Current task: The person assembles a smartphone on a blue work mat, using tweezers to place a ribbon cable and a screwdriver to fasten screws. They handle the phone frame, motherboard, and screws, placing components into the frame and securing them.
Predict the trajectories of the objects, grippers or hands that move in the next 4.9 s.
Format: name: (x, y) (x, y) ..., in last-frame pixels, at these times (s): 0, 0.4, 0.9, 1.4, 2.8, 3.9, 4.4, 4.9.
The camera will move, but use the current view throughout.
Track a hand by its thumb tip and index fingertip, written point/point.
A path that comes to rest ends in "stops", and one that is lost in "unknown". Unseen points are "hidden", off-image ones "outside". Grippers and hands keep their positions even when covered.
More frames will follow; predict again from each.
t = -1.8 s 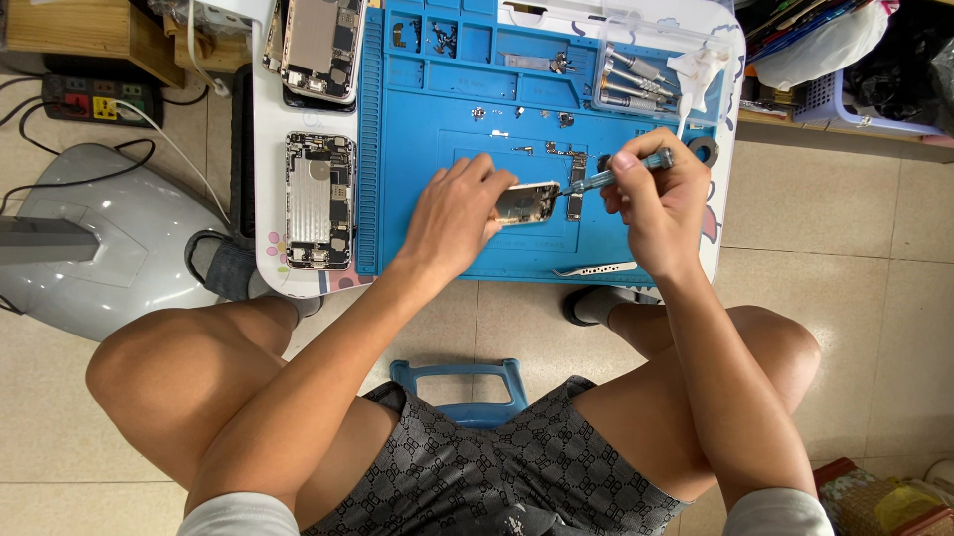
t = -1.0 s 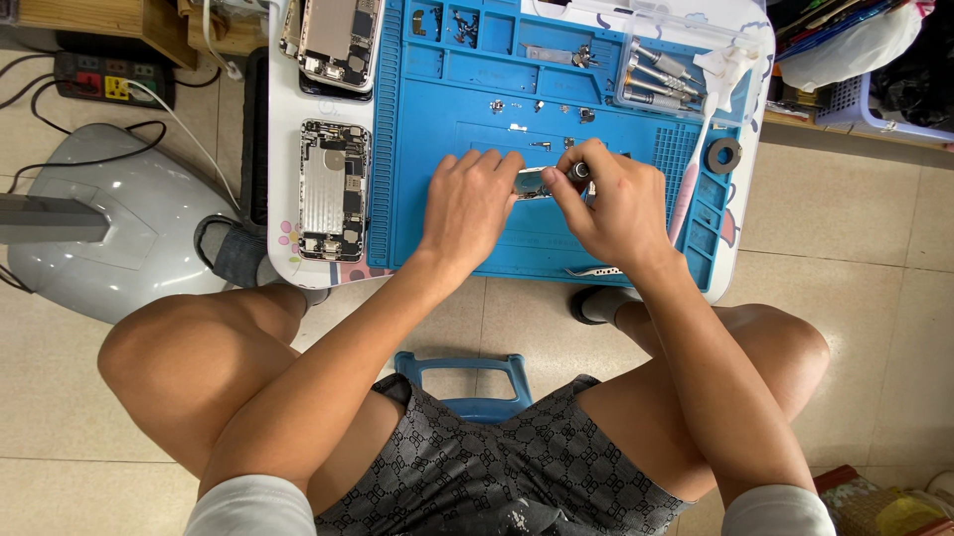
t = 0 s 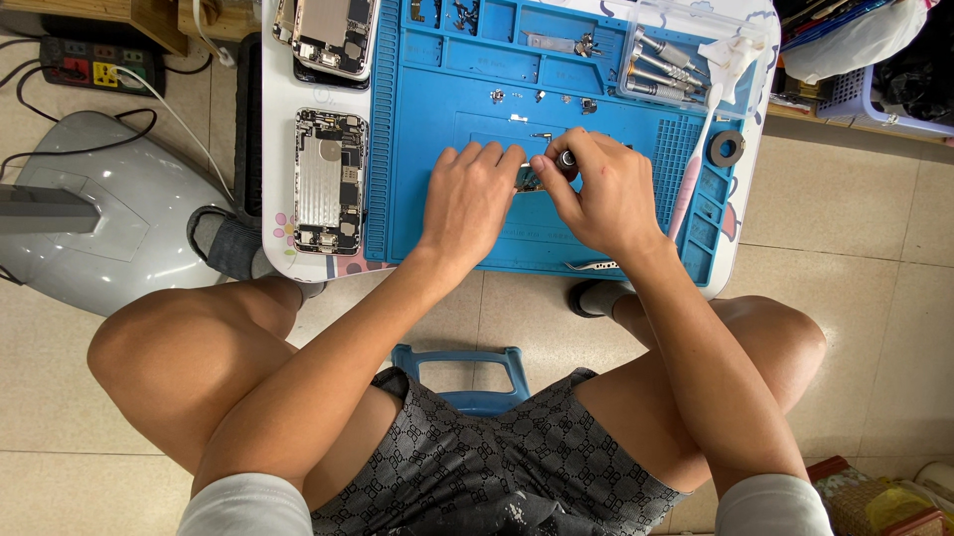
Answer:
blue precision screwdriver: (566, 161) (566, 161) (563, 163) (556, 163) hidden (543, 150) hidden hidden
right hand: (542, 154)/(554, 167) (540, 153)/(554, 167) (539, 156)/(545, 147) (536, 152)/(546, 153) (529, 149)/(528, 150) (526, 135)/(532, 131) (536, 141)/(525, 132) (535, 149)/(539, 138)

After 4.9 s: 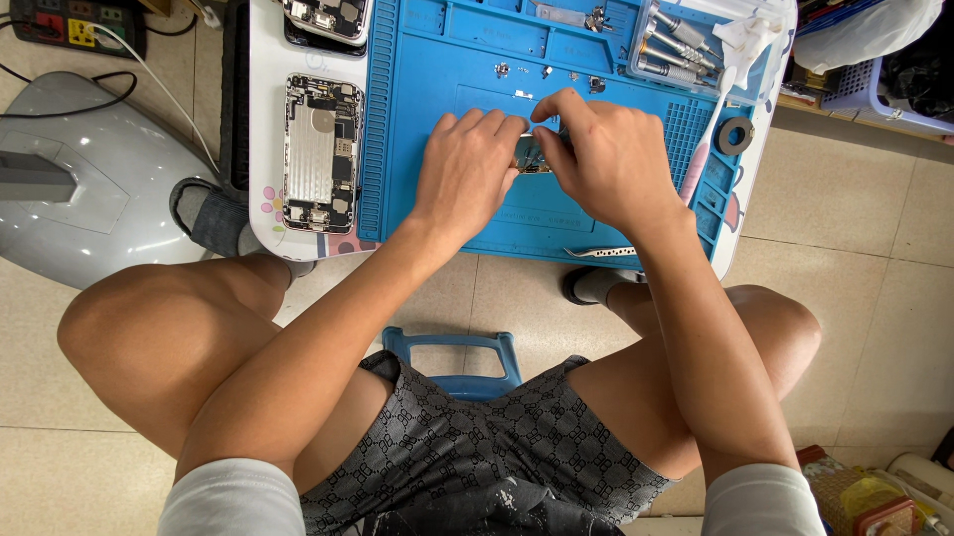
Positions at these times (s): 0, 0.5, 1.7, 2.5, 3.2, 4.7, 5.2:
right hand: (542, 127)/(547, 116) (548, 140)/(544, 113) (543, 119)/(536, 112) (544, 136)/(541, 118) (544, 128)/(547, 118) (545, 115)/(540, 106) (523, 118)/(542, 112)

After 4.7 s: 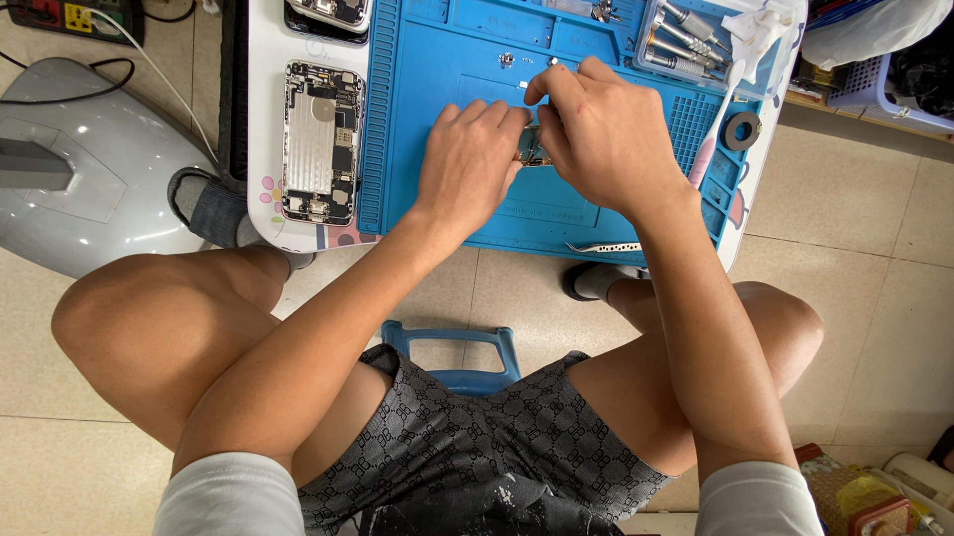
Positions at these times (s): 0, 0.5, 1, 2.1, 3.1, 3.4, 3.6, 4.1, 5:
right hand: (551, 106)/(546, 97) (529, 108)/(548, 103) (537, 100)/(546, 93) (533, 101)/(544, 97) (553, 106)/(541, 97) (540, 105)/(549, 104) (546, 112)/(539, 103) (532, 116)/(535, 102) (538, 119)/(541, 115)

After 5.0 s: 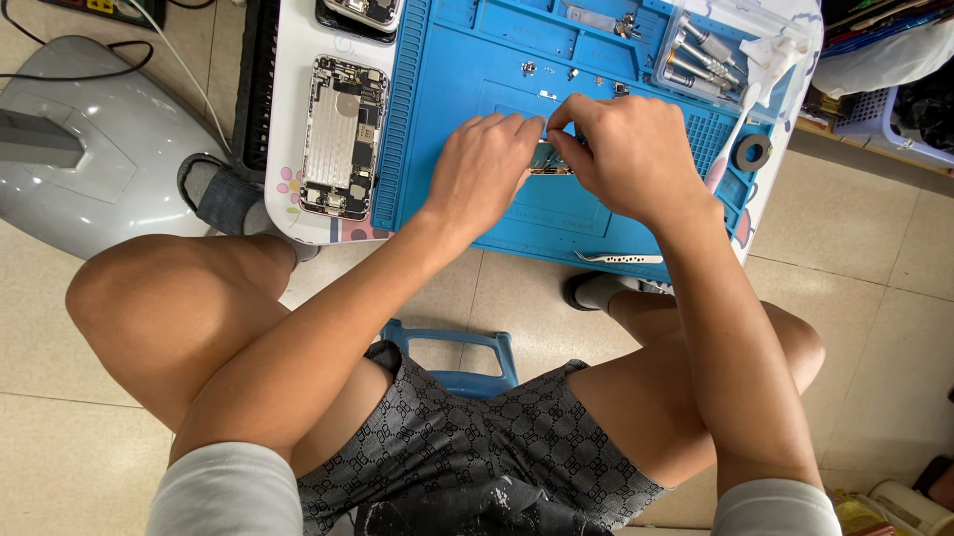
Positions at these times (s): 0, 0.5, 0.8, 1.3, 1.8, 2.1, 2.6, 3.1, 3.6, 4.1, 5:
gold phone frame: (541, 156) (539, 156) (540, 157) (541, 159) (541, 158) (545, 160) (550, 156) (561, 144) (571, 209) (586, 228) (601, 231)
blue precision screwdriver: hidden hidden hidden hidden hidden hidden (724, 147) (810, 188) (747, 208) stops
left hand: (522, 165)/(531, 136) (523, 168)/(533, 137) (524, 164)/(526, 148) (527, 163)/(530, 153) (528, 164)/(536, 144) (528, 172)/(540, 144) (536, 169)/(539, 148) (569, 167)/(551, 168) (618, 203)/(590, 204) (631, 217)/(610, 223) (648, 239)/(633, 233)
right hand: (559, 129)/(561, 126) (555, 130)/(577, 139) (559, 140)/(559, 125) (565, 138)/(576, 140) (570, 127)/(579, 135) (583, 133)/(582, 126) (744, 127)/(722, 120) (806, 196)/(807, 172) (738, 219)/(747, 209) (669, 201)/(644, 194) (629, 231)/(615, 236)

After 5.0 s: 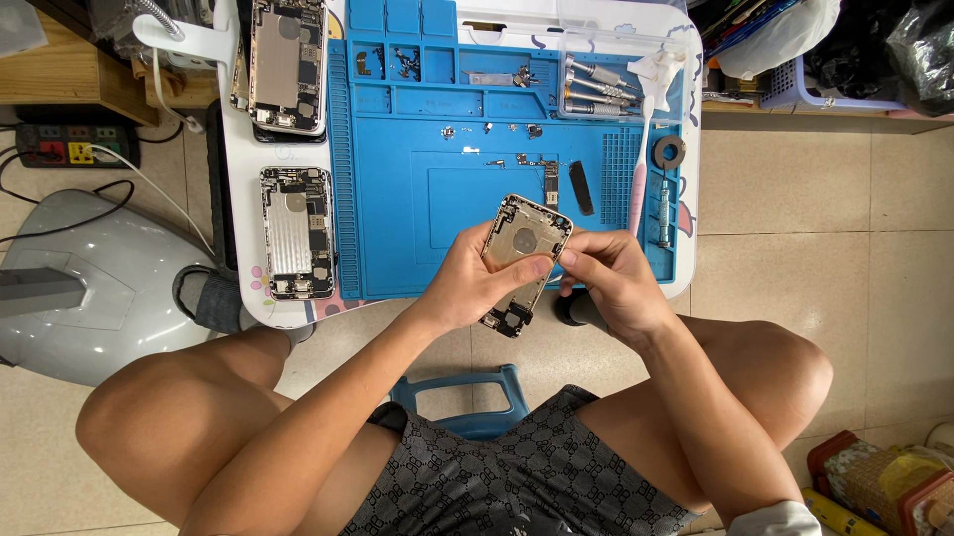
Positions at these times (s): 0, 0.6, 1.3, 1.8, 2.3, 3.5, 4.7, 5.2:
gold phone frame: (520, 265) (497, 250) (489, 235) (480, 238) (467, 236) (466, 219) (474, 233) (471, 232)
left hand: (559, 263)/(548, 260) (525, 235)/(514, 238) (489, 245)/(465, 185) (483, 251)/(462, 184) (463, 226)/(433, 189) (444, 179)/(426, 186) (432, 251)/(440, 247) (446, 248)/(444, 238)
right hand: (556, 256)/(548, 262) (552, 228)/(543, 227) (591, 186)/(600, 180) (571, 167)/(572, 164) (570, 170)/(575, 168) (578, 163)/(581, 162) (505, 214)/(506, 216) (499, 216)/(499, 216)

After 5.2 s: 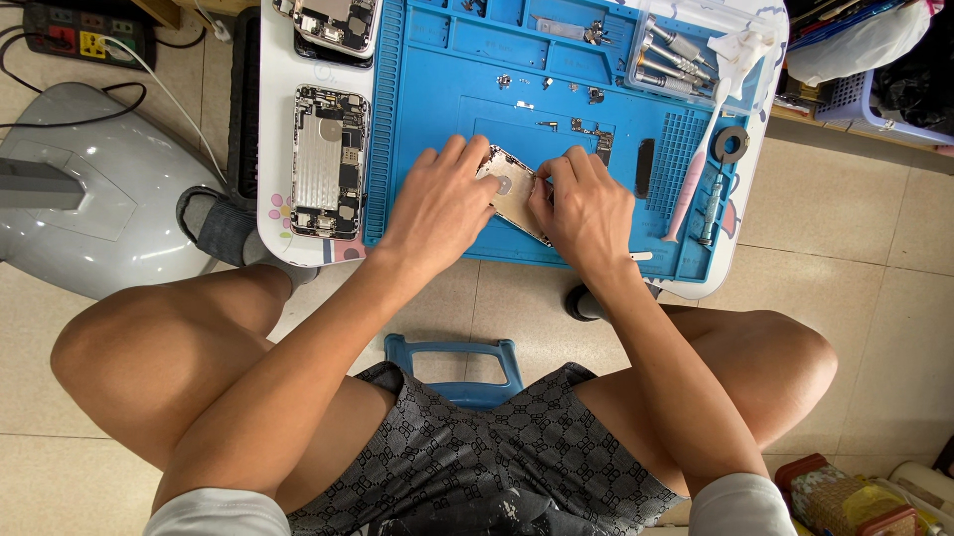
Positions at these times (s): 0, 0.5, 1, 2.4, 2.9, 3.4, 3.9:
curved metal tweezers: (638, 256) (638, 256) (638, 256) (645, 255) (667, 244) (574, 202) (554, 193)
left hand: (486, 206)/(486, 195) (510, 211)/(521, 187) (510, 213)/(523, 186) (507, 216)/(509, 177) (517, 212)/(517, 172) (513, 214)/(518, 169) (510, 216)/(519, 166)
right hand: (546, 181)/(548, 181) (542, 178)/(549, 181) (548, 176)/(549, 182) (632, 264)/(637, 251) (645, 240)/(644, 236) (564, 195)/(557, 183) (544, 192)/(538, 182)

